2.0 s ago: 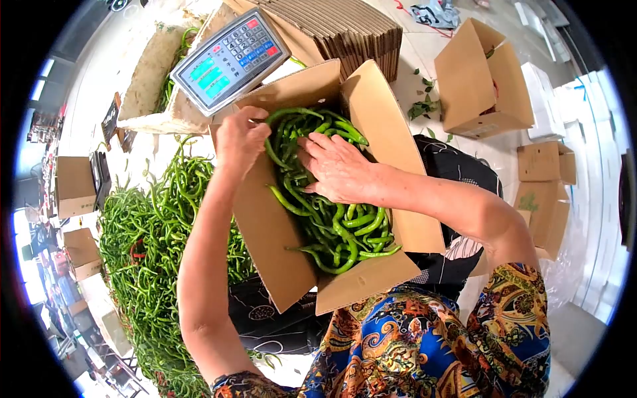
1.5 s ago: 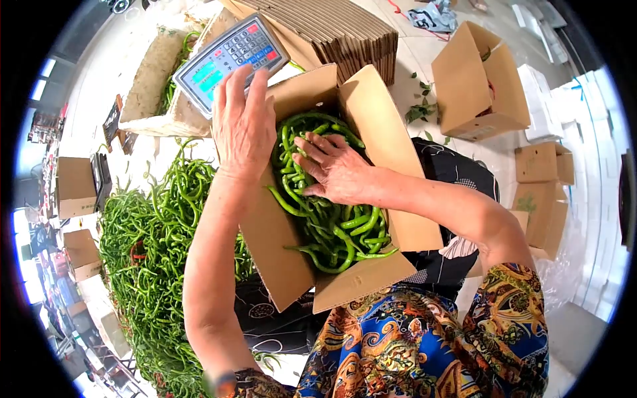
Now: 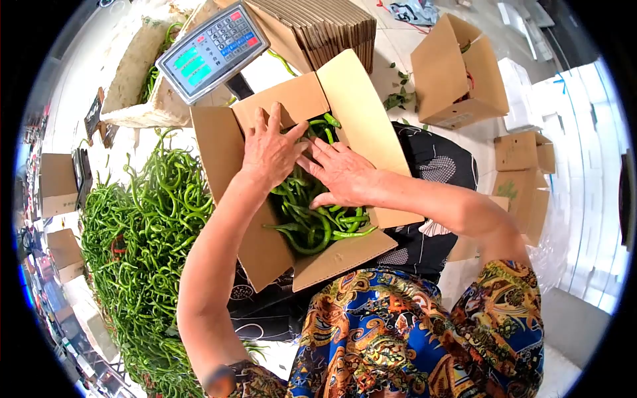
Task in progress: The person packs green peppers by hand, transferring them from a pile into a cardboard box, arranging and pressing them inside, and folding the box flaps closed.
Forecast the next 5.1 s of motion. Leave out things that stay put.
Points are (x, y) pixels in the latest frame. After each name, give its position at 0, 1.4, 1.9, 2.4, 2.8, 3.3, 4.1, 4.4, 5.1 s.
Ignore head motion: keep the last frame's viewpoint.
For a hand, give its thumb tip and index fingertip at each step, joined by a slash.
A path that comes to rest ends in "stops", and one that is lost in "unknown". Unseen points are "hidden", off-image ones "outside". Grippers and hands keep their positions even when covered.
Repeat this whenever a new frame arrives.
long crooked green pepper: hidden hidden hidden hidden hidden hidden (299, 136) (307, 159) (158, 169)
left hand: (298, 148)/(302, 124) (325, 173)/(306, 123) (322, 159)/(308, 110) (339, 171)/(327, 132) (329, 170)/(321, 135) (302, 138)/(300, 102) (297, 177)/(295, 160) (323, 183)/(332, 177) (162, 177)/(169, 172)
right hand: (312, 203)/(298, 153) (341, 159)/(340, 155) (367, 187)/(360, 173) (375, 197)/(365, 182) (372, 195)/(361, 181) (371, 201)/(355, 188) (309, 140)/(312, 133) (305, 145)/(302, 142) (328, 136)/(328, 129)

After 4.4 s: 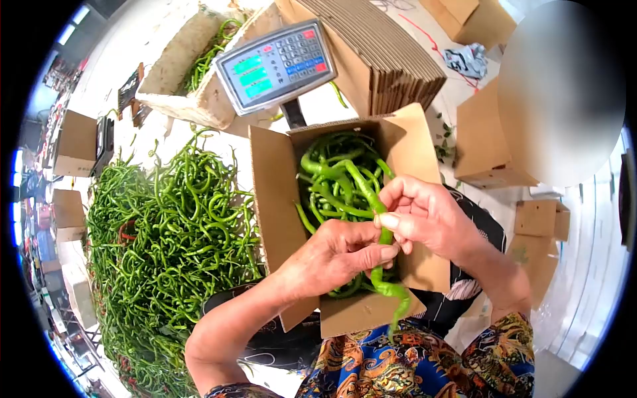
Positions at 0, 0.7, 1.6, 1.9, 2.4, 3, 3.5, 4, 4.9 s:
long crooked green pepper: (382, 229) (204, 189) hidden hidden hidden hidden hidden hidden hidden
thick green pepper: hidden (351, 162) (360, 145) (339, 160) (326, 158) (346, 167) stops
long hooked green pepper: hidden (360, 210) (360, 210) (360, 210) (360, 210) (375, 208) (389, 237) (390, 238) (402, 243)
left hand: (394, 256)/(398, 248) (209, 200)/(216, 194) (223, 210)/(222, 199) (241, 201)/(240, 188) (246, 185)/(249, 172) (345, 233)/(353, 224) (366, 272)/(367, 262) (334, 205)/(346, 174) (337, 203)/(343, 186)
right hand: (387, 218)/(380, 209) (391, 197)/(391, 189) (369, 166)/(379, 167) (357, 177)/(363, 174) (334, 169)/(341, 160) (379, 219)/(394, 219) (399, 262)/(402, 255) (397, 249)/(396, 240) (401, 223)/(403, 225)

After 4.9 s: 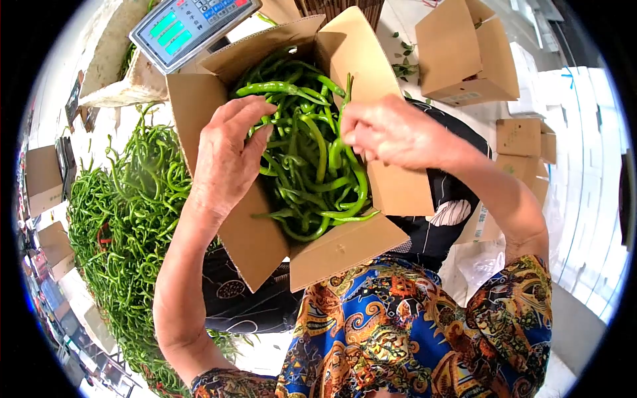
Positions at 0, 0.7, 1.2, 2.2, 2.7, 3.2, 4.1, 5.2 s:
long hooked green pepper: (352, 159) (348, 149) (339, 126) stops
left hand: (266, 129)/(270, 108) (314, 192)/(323, 182) (295, 154)/(302, 141) (289, 119)/(275, 81) (315, 159)/(288, 87) (308, 159)/(291, 90) (307, 178)/(285, 93) (310, 194)/(307, 114)
right hand: (352, 137)/(356, 140) (333, 240)/(328, 219) (352, 180)/(351, 174) (319, 192)/(323, 134) (337, 205)/(339, 177) (325, 194)/(335, 140) (339, 210)/(355, 181) (342, 186)/(330, 126)

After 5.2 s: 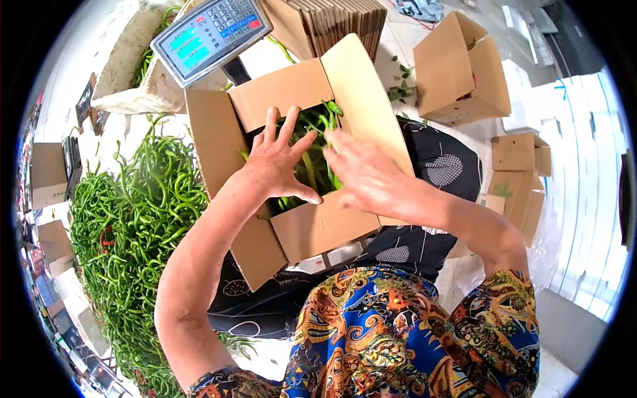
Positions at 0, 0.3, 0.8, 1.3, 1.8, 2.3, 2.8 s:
cardboard box of peppers: (301, 164) (298, 164) (282, 170) (281, 165) (286, 162) (302, 156) (306, 160)
left hand: (313, 204)/(312, 132) (309, 203)/(308, 133) (242, 140)/(222, 95) (208, 124)/(221, 122) (220, 106)/(232, 100) (292, 112)/(265, 84) (290, 114)/(276, 87)
right hand: (342, 196)/(333, 142) (332, 214)/(358, 120) (309, 226)/(303, 170) (276, 192)/(258, 165) (278, 188)/(265, 172) (307, 138)/(307, 114) (321, 136)/(333, 100)

